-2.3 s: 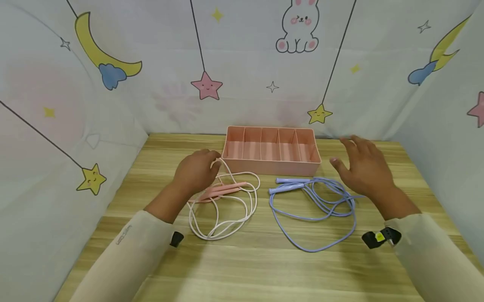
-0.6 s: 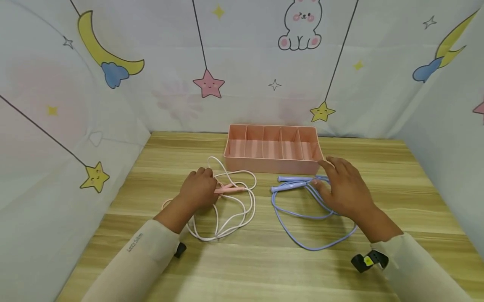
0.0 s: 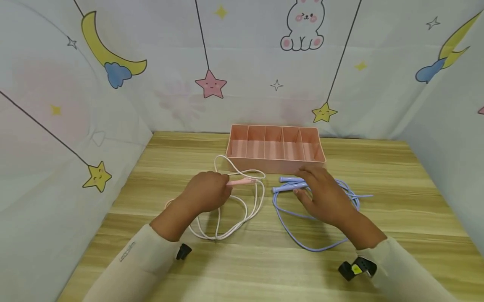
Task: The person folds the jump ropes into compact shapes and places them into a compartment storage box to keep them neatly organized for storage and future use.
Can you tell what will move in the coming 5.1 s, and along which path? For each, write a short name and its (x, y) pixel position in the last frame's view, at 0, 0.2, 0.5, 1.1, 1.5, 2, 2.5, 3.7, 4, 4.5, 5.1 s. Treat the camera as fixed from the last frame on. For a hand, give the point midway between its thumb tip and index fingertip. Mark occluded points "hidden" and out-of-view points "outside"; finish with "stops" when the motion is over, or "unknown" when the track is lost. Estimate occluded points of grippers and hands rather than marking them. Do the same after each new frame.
pink and white jump rope: (233, 193) (238, 191) (244, 193) (249, 199) (250, 195) (256, 185) (259, 184) (253, 203) (264, 215) (258, 197) (255, 186)
left hand: (223, 188) (234, 191) (244, 193) (246, 202) (247, 197) (257, 188) (262, 182) (241, 198) (250, 208) (258, 176) (253, 179)
right hand: (290, 181) (278, 183) (268, 184) (266, 186) (274, 183) (266, 184) (260, 198) (264, 198) (266, 185) (259, 191) (258, 204)

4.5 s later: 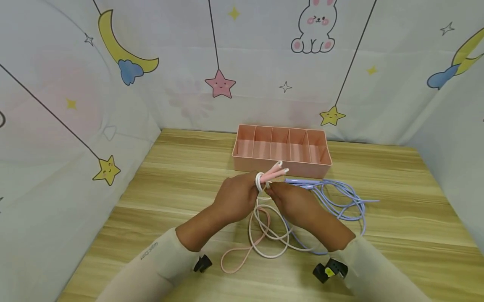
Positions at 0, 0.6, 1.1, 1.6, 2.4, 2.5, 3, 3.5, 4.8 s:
pink and white jump rope: (264, 197) (261, 186) (262, 179) (266, 192) (282, 205) (284, 207) (264, 171) (259, 163) (277, 182)
left hand: (265, 176) (260, 179) (260, 175) (253, 195) (267, 194) (267, 196) (254, 173) (255, 167) (267, 184)
right hand: (265, 191) (264, 204) (261, 209) (266, 192) (280, 174) (281, 175) (268, 203) (269, 208) (270, 184)

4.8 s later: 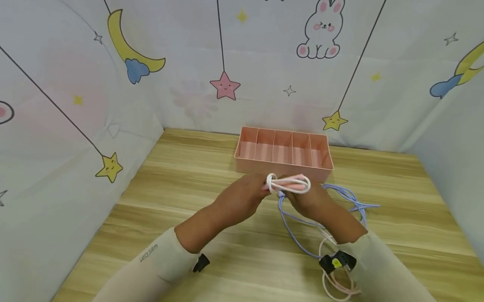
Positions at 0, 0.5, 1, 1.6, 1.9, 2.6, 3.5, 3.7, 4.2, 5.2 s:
pink and white jump rope: (280, 184) (261, 177) (267, 200) (276, 192) (263, 177) (270, 205) (261, 170) (261, 175) (271, 198) (262, 172)
left hand: (270, 186) (249, 183) (253, 204) (269, 195) (256, 179) (258, 203) (256, 178) (253, 177) (261, 194) (253, 177)
right hand: (273, 186) (261, 212) (268, 195) (275, 194) (267, 209) (271, 196) (262, 204) (264, 210) (271, 194) (262, 213)

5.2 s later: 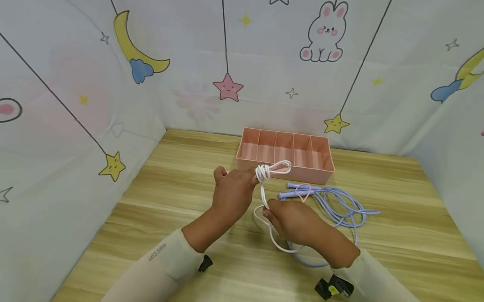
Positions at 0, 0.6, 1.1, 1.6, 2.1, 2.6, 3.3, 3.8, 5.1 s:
pink and white jump rope: (265, 173) (268, 202) (275, 198) (257, 166) (270, 207) (278, 204) (248, 158) (240, 155) (286, 242)
left hand: (256, 178) (256, 201) (266, 199) (253, 172) (257, 206) (268, 204) (240, 168) (231, 166) (270, 220)
right hand: (265, 213) (279, 200) (276, 193) (266, 217) (283, 201) (281, 193) (267, 230) (264, 222) (333, 128)

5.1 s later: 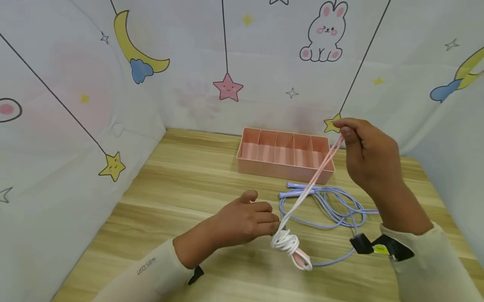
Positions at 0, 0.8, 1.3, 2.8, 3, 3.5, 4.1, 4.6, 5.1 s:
pink and white jump rope: (286, 242) (237, 159) (276, 207) (278, 211) (277, 204) (265, 179) (277, 189) stops
left hand: (270, 220) (232, 170) (260, 204) (267, 209) (267, 205) (260, 187) (263, 191) stops
right hand: (333, 128) (283, 213) (289, 188) (283, 198) (279, 196) (273, 201) (278, 195) (293, 184) (288, 189)

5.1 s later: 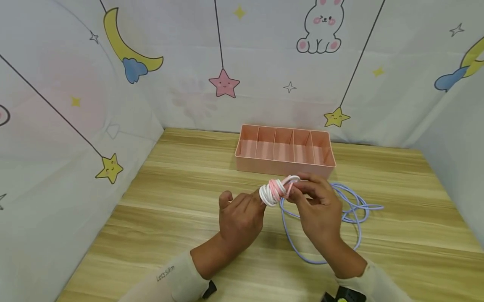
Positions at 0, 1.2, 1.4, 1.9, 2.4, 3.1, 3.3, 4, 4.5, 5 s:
pink and white jump rope: (274, 191) (275, 193) (275, 192) (274, 192) (277, 196) (272, 190) (268, 185) (273, 181) (270, 180) (274, 183)
right hand: (286, 188) (294, 182) (291, 181) (288, 184) (289, 185) (296, 212) (279, 221) (278, 196) (295, 184) (274, 196)

